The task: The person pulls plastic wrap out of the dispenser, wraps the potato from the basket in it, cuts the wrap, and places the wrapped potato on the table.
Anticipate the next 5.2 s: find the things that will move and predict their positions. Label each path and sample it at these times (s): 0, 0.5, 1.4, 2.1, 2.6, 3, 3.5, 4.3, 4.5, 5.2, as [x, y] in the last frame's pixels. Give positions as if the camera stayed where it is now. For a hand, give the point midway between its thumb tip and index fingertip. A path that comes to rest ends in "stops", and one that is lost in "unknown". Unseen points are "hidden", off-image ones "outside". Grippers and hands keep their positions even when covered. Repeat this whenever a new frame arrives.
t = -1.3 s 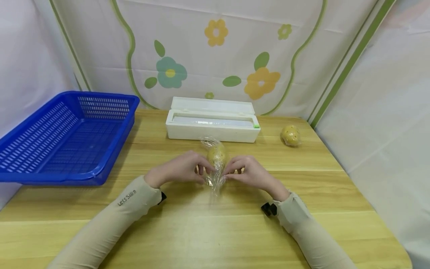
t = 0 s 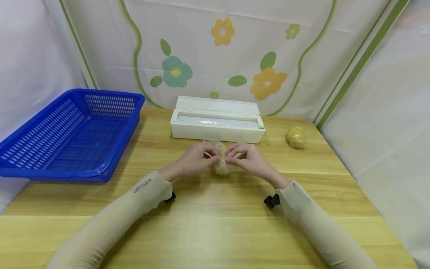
right hand: [227, 162] [228, 157] [231, 154] [227, 154] [228, 155] [225, 156] [230, 165] [227, 167] [226, 167] [236, 176]

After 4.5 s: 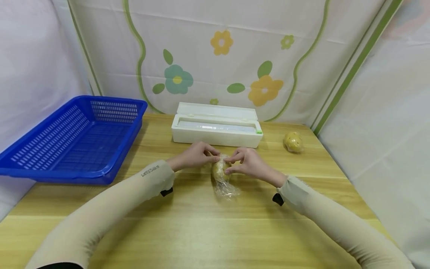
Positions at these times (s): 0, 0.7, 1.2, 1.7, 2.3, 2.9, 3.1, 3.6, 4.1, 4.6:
left hand: [220, 158] [216, 167] [219, 184] [224, 187] [221, 182] [221, 172] [220, 169] [218, 165] [216, 163] [219, 161]
right hand: [225, 169] [234, 178] [236, 187] [234, 193] [230, 178] [227, 173] [229, 172] [225, 166] [227, 165] [230, 162]

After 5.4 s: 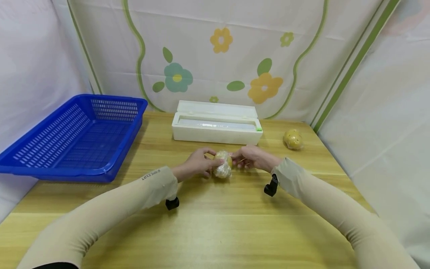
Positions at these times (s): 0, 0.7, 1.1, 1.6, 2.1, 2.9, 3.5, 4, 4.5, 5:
potato in clear plastic wrap: [222, 164] [223, 163] [222, 163] [222, 163] [221, 164] [219, 164] [223, 165] [216, 166] [206, 166] [207, 166]
left hand: [220, 158] [221, 163] [222, 165] [221, 165] [219, 165] [216, 165] [219, 170] [211, 173] [201, 175] [204, 173]
right hand: [230, 158] [233, 153] [229, 159] [228, 158] [227, 158] [225, 157] [226, 155] [219, 155] [205, 157] [209, 161]

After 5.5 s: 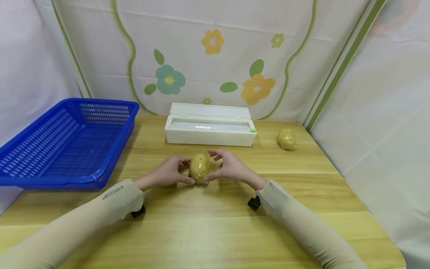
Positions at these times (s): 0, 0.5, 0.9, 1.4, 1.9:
potato in clear plastic wrap: [200, 168] [199, 169] [198, 169] [203, 167] [238, 162]
left hand: [195, 173] [185, 168] [182, 163] [182, 160] [186, 159]
right hand: [205, 166] [201, 166] [198, 168] [203, 166] [239, 163]

